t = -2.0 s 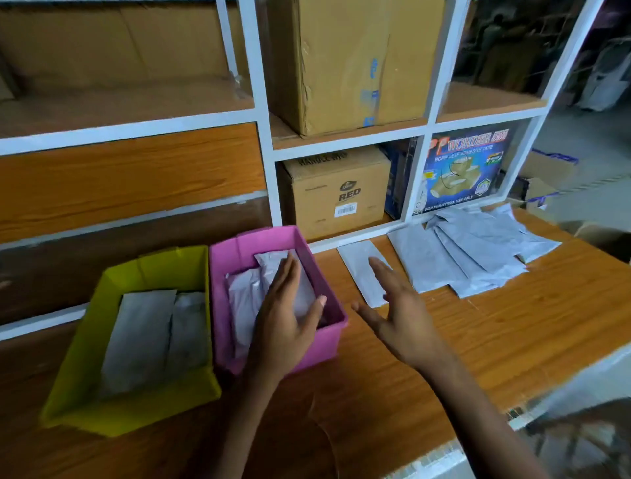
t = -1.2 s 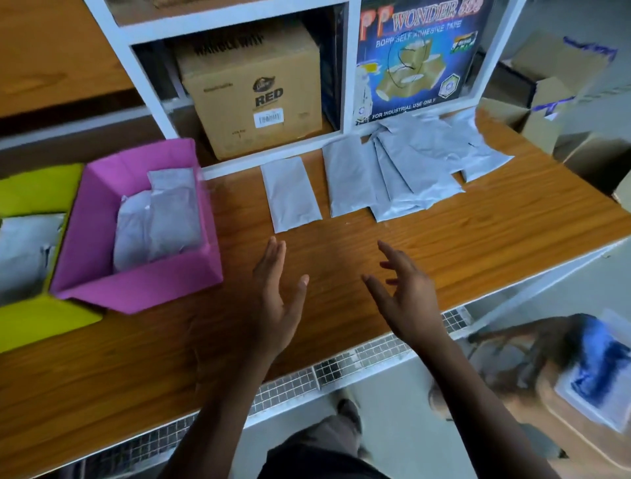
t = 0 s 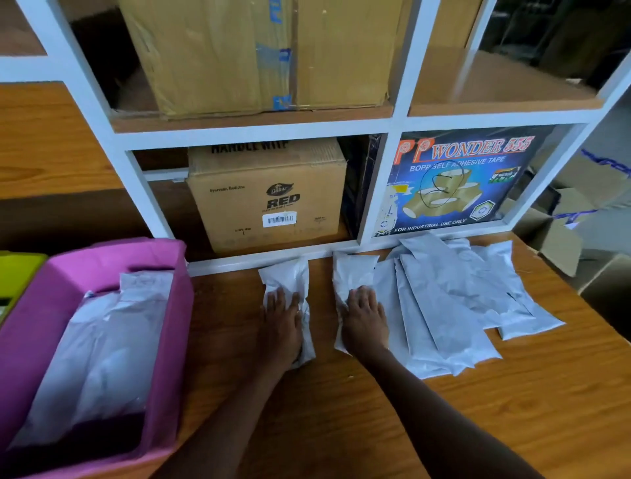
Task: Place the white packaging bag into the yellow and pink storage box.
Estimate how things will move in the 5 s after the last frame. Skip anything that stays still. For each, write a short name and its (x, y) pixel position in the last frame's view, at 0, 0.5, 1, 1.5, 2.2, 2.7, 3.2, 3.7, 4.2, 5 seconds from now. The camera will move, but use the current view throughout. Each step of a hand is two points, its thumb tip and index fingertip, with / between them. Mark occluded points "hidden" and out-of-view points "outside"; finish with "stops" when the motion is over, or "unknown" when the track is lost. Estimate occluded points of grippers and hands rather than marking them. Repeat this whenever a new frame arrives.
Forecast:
white packaging bag: (290, 310) (275, 352) outside outside outside outside outside outside stops
white packaging bag: (353, 299) (355, 361) outside outside outside outside (35, 361) outside stops
left hand: (298, 311)/(296, 293) (275, 368)/(278, 332) outside outside outside outside outside outside outside outside
right hand: (344, 308)/(354, 289) (348, 383)/(358, 346) outside outside outside outside (21, 369)/(55, 365) outside outside outside

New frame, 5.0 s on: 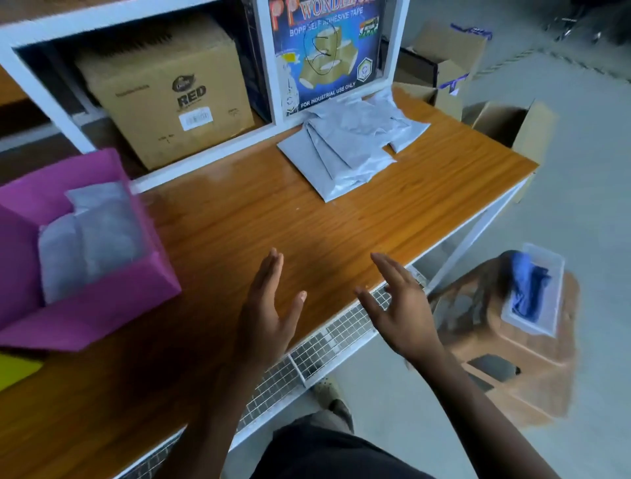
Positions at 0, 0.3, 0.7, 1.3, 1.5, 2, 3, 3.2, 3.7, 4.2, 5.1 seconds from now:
white packaging bag: (343, 148) (343, 148) (343, 148) (345, 142) (345, 140) (321, 124) (257, 245) (221, 300) outside (17, 240) (63, 259)
white packaging bag: (355, 120) (355, 120) (355, 120) (349, 117) (350, 117) (357, 92) (315, 219) (281, 277) (106, 282) (38, 218) (104, 230)
left hand: (302, 291)/(281, 254) (317, 215)/(299, 189) (334, 140)/(321, 130) (357, 122)/(323, 128) (358, 121)/(329, 122) (318, 119)/(312, 108) (250, 241)/(239, 225) (213, 304)/(201, 278) outside (16, 232)/(23, 219) (81, 247)/(76, 223)
right hand: (356, 286)/(372, 251) (362, 214)/(373, 187) (369, 134)/(372, 121) (339, 120)/(342, 110) (347, 117)/(340, 116) (359, 86)/(353, 86) (318, 221)/(313, 206) (284, 278)/(277, 259) (110, 279)/(108, 257) (35, 205)/(51, 210) (82, 237)/(111, 217)

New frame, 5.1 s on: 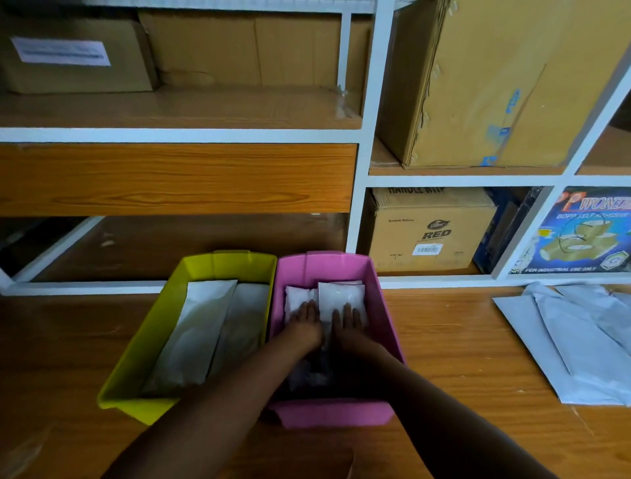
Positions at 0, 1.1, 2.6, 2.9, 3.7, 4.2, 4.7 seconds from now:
white packaging bag: (532, 346) (532, 346) (532, 346) (540, 341) (578, 346) outside outside
white packaging bag: (587, 344) (587, 344) (587, 344) (580, 336) outside outside outside
left hand: (317, 328)/(319, 303) outside/(585, 478) (554, 327)/(540, 308) (552, 334)/(533, 328) (559, 330)/(562, 320) (601, 401)/(607, 379) outside
right hand: (328, 323)/(343, 309) outside (607, 339)/(607, 323) (570, 335)/(583, 322) outside/(626, 329) outside outside

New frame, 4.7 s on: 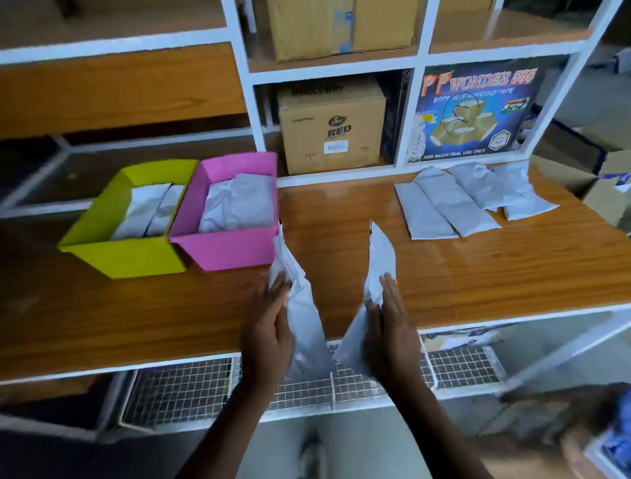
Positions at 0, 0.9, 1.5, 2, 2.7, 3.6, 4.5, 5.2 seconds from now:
white packaging bag: (299, 311) (41, 246) (124, 205) (131, 225) (125, 220) stops
white packaging bag: (374, 301) (136, 239) (150, 192) (178, 220) (175, 217) (172, 210) stops
left hand: (280, 303)/(290, 280) (25, 237)/(38, 219) (120, 194)/(132, 187) (141, 235)/(155, 207) (142, 230)/(154, 216) (223, 259)/(218, 206) (400, 263)/(395, 236) (433, 195)/(420, 183)
right hand: (373, 301)/(380, 278) (114, 238)/(138, 214) (136, 183)/(153, 170) (155, 225)/(168, 196) (156, 214)/(175, 201) (240, 287)/(284, 254) (443, 291)/(466, 275) (464, 189)/(469, 182)

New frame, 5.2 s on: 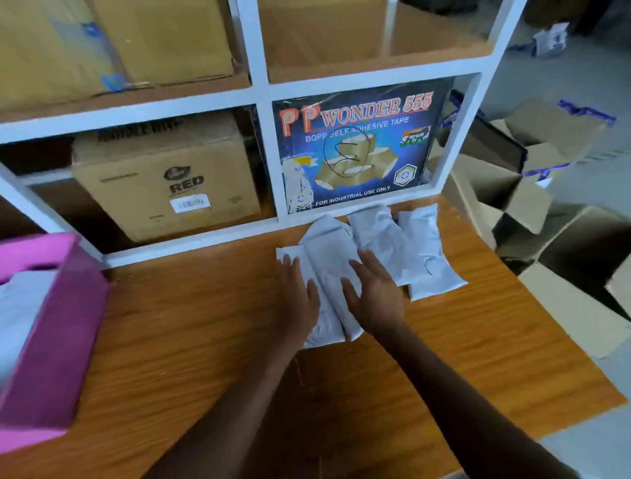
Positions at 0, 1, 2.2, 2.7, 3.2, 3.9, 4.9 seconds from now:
white packaging bag: (311, 296) (269, 294) outside outside outside outside outside
white packaging bag: (340, 277) (339, 281) outside outside (4, 329) (56, 326) (0, 342)
left hand: (311, 279)/(295, 258) (266, 285)/(256, 265) outside outside outside outside/(3, 304) outside
right hand: (344, 278)/(353, 261) (337, 279)/(351, 264) outside outside outside (14, 339)/(35, 292) outside

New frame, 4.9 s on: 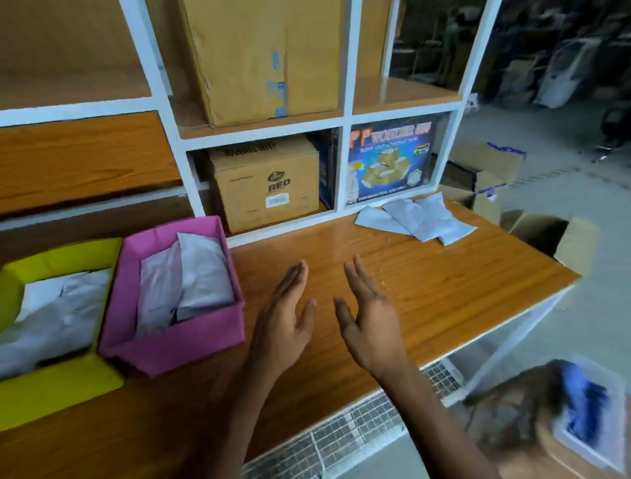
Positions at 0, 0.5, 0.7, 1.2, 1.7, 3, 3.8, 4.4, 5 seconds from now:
white packaging bag: (380, 220) (380, 220) (380, 220) (380, 220) (381, 220) (359, 276) (191, 443) outside (34, 328)
white packaging bag: (414, 218) (414, 218) (414, 218) (414, 218) (413, 226) (402, 271) (271, 404) (53, 315) (98, 305)
left hand: (316, 295)/(304, 259) (371, 320)/(365, 298) (380, 300)/(375, 284) (398, 232)/(393, 222) (400, 218)/(376, 215) (350, 272)/(354, 258) (167, 460)/(173, 415) outside (48, 318)/(41, 285)
right hand: (333, 298)/(344, 259) (409, 332)/(425, 307) (420, 313)/(434, 290) (437, 233)/(446, 218) (408, 217)/(414, 207) (404, 267)/(404, 253) (272, 417)/(271, 379) (21, 323)/(42, 289) (73, 306)/(85, 281)

